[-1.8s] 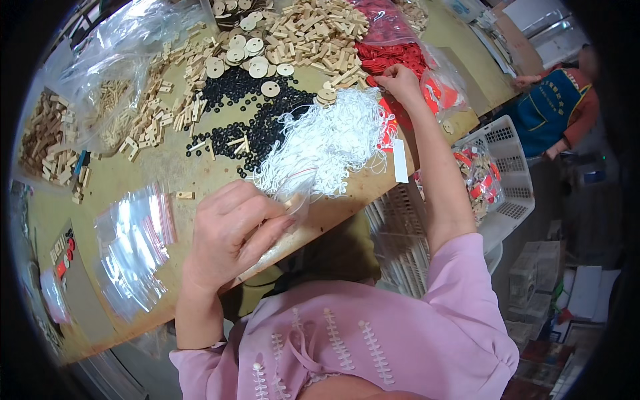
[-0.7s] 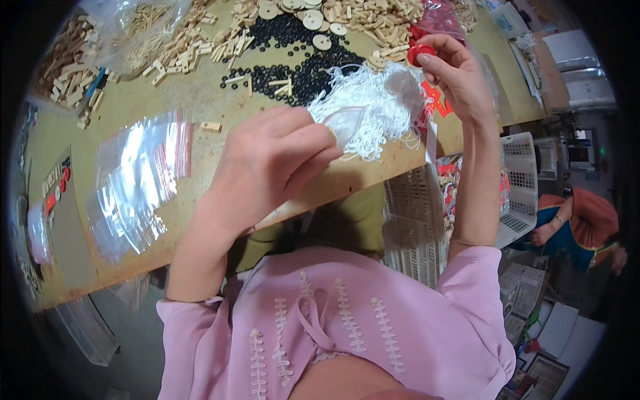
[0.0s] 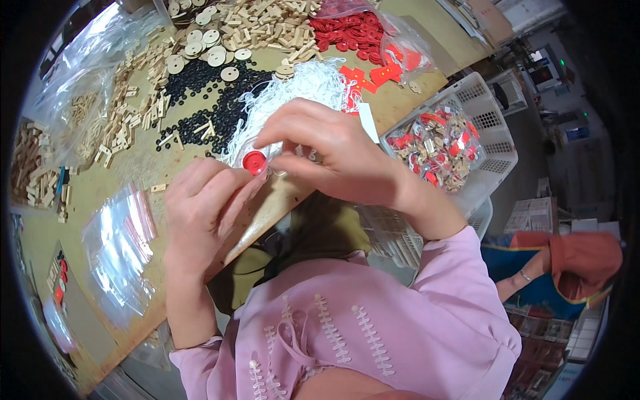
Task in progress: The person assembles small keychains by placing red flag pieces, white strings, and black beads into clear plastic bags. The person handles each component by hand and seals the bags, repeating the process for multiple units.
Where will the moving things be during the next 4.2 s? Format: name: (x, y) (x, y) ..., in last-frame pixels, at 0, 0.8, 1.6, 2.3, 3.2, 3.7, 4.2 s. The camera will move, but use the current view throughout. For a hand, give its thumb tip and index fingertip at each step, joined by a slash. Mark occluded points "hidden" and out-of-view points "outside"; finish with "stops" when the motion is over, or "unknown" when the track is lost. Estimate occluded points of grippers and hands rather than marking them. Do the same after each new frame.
clear zip bag: (260, 175) (242, 159) (249, 162) (249, 168) stops
stack of white-backed flag pieces: (368, 122) (367, 121) (349, 101) (373, 100) (375, 104) (376, 104) (369, 112)
red flag piece: hidden hidden hidden hidden hidden (379, 114) (368, 71)
left hand: (256, 183)/(247, 179) (234, 172)/(229, 170) (247, 177)/(235, 176) (243, 178)/(236, 173) stops
right hand: (277, 158)/(259, 147) (381, 138)/(376, 130) (353, 103)/(351, 95) (379, 115)/(378, 112) (379, 121)/(380, 117) (381, 117)/(381, 115) (401, 62)/(394, 50)

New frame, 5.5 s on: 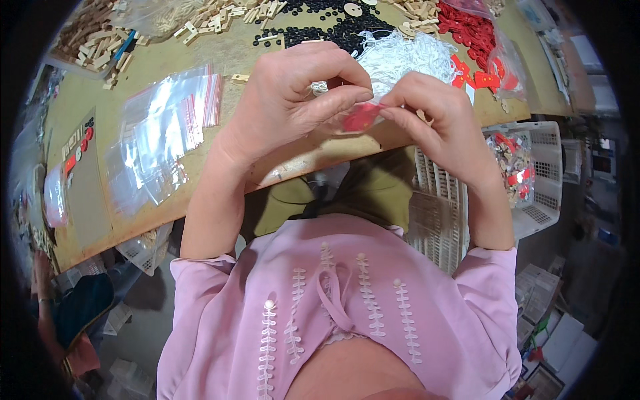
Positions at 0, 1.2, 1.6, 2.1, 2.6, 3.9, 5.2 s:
clear zip bag: (352, 117) (373, 131) (332, 109) (322, 114) (317, 107) (330, 121) hidden
red plastic discs: (357, 120) (373, 134) (335, 104) (323, 110) (323, 105) (327, 135) hidden
red flag piece: (366, 112) (380, 128) hidden hidden hidden (331, 129) hidden
white string: hidden (316, 41) (362, 64) (320, 109) (321, 104) (338, 125) hidden
left hand: (358, 95)/(355, 86) (309, 12)/(309, 11) (345, 51)/(342, 37) (327, 144)/(319, 114) (322, 119)/(313, 92) (322, 102)/(318, 102) (175, 128)/(157, 137)
right hand: (389, 111)/(384, 104) (396, 126)/(398, 121) (350, 124)/(346, 111) (338, 126)/(331, 118) (339, 118)/(340, 111) (351, 97)/(345, 95) (521, 144)/(524, 134)

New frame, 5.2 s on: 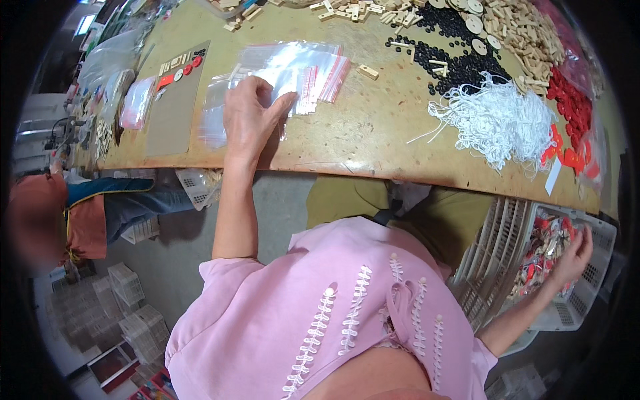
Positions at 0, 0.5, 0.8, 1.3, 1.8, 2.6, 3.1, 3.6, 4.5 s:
clear zip bag: (285, 100) (323, 102) (386, 147) (411, 135) (411, 138) (334, 104) (350, 90) (340, 92) (363, 90)
wooden blocks: hidden hidden hidden hidden hidden (240, 22) (259, 23) (355, 69) (374, 99)
left hand: (288, 90)/(268, 90) (305, 104)/(302, 102) (366, 132)/(364, 124) (395, 138)/(394, 138) (396, 153)/(397, 149) (239, 24)/(224, 24) (262, 31)/(262, 23) (338, 79)/(344, 56) (321, 15)/(320, 11)
right hand: (580, 236)/(586, 227) (420, 141)/(408, 134) (396, 150)/(392, 157) (407, 136)/(409, 153) (422, 135)/(420, 146) (367, 99)/(359, 95) (377, 91)/(373, 84) (371, 99)/(366, 94) (381, 78)/(378, 73)

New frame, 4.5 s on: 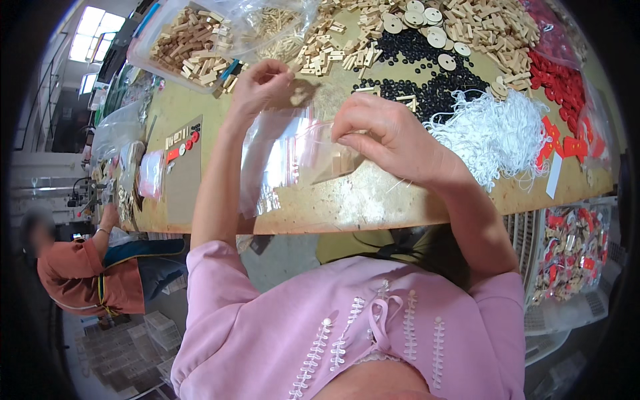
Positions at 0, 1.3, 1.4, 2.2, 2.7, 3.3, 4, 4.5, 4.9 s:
clear zip bag: (330, 155) (329, 159) (329, 162) (368, 166) (358, 171) (398, 210) (420, 216) (409, 216) (403, 218)
wooden blocks: (341, 162) (339, 167) (340, 169) (380, 180) (368, 185) (402, 238) (426, 235) (414, 233) (402, 236)
small drilled wooden piece: (291, 76) hidden hidden (373, 176) (389, 194) (407, 214) (425, 214) (412, 214) hidden
thin wooden sticks: hidden (347, 54) (347, 56) (359, 101) (360, 139) (406, 204) (429, 227) (419, 227) (407, 230)
handful of black beads: hidden hidden hidden hidden hidden hidden (416, 76) (399, 75) (407, 96)
left hand: (288, 76)/(288, 71) (344, 64)/(336, 59) (344, 63)/(336, 59) (352, 115)/(349, 107) (368, 134)/(366, 125) (369, 90)/(375, 88) (427, 82)/(430, 72) (393, 54)/(414, 56) (376, 66)/(425, 71)
right hand: (344, 139)/(340, 135) (342, 144)/(338, 141) (343, 145)/(340, 142) (392, 163)/(390, 156) (386, 161)/(382, 155) (426, 184)/(422, 180) (442, 204)/(441, 200) (432, 207)/(429, 204) (422, 206)/(421, 203)

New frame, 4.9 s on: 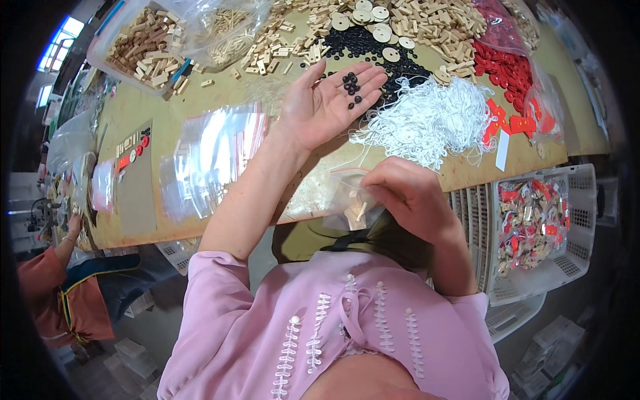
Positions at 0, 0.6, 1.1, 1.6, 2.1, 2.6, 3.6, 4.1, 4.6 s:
clear zip bag: (354, 200) (349, 202) (348, 203) (347, 205) (362, 150) (344, 123) (405, 140) (398, 140) (403, 141)
wooden blocks: (356, 217) (352, 218) (351, 220) (351, 220) (366, 167) (378, 163) (398, 157) (394, 157) (403, 154)
handful of black beads: (351, 87) (349, 86) (348, 89) (345, 96) (322, 67) (330, 112) (399, 161) (395, 160) (402, 159)
round wooden disc: hidden hidden hidden hidden hidden hidden (375, 28) (362, 38) (407, 121)
left hand: (321, 61)/(368, 62) (339, 76)/(364, 62) (340, 71)/(362, 65) (344, 73)/(357, 70) (293, 40)/(336, 35) (277, 67)/(343, 61) (372, 35)/(371, 22) (363, 37)/(360, 29) (415, 108)/(417, 102)
right hand: (372, 187)/(370, 183) (369, 188)/(367, 183) (367, 188)/(366, 185) (367, 190)/(366, 185) (381, 152)/(381, 145) (334, 146)/(331, 122) (428, 129)/(424, 126) (422, 126)/(419, 123) (420, 145)/(422, 141)

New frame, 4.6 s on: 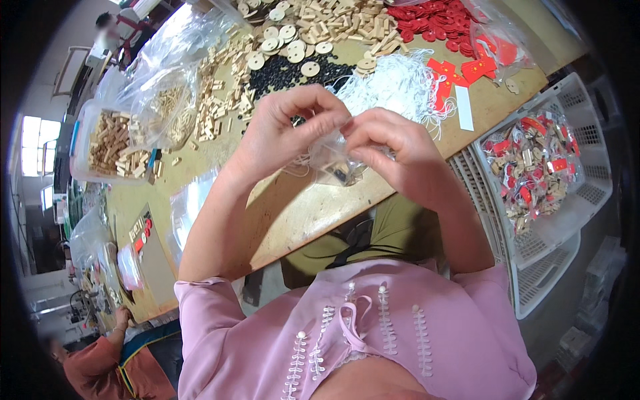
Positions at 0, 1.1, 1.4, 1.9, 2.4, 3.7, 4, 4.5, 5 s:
clear zip bag: (335, 158) (361, 167) (352, 150) (323, 166) (343, 166) (331, 164) (330, 167) (325, 153) (333, 148)
handful of black beads: (340, 175) (363, 186) (355, 168) (330, 180) (354, 186) (334, 183) (333, 185) hidden hidden
round wooden disc: (335, 135) (368, 172) (357, 156) hidden hidden hidden hidden hidden hidden
short wooden pieces: hidden (330, 51) (343, 87) (317, 144) (344, 175) (331, 161) (332, 162) hidden hidden
red plastic discs: hidden hidden hidden hidden hidden (413, 29) (415, 27) (416, 22) (339, 98)
left hand: (336, 119)/(337, 111) (330, 40)/(328, 38) (331, 101)/(331, 86) (311, 154)/(311, 138) (337, 167)/(339, 137) (322, 172)/(318, 171) (326, 172)/(319, 172) (321, 167)/(315, 161) (324, 160)/(319, 158)
right hand: (354, 153)/(354, 148) (377, 164)/(376, 159) (372, 149)/(370, 144) (345, 166)/(340, 161) (362, 158)/(360, 153) (413, 35)/(417, 31) (409, 33)/(412, 25) (418, 20)/(415, 17) (342, 103)/(334, 99)

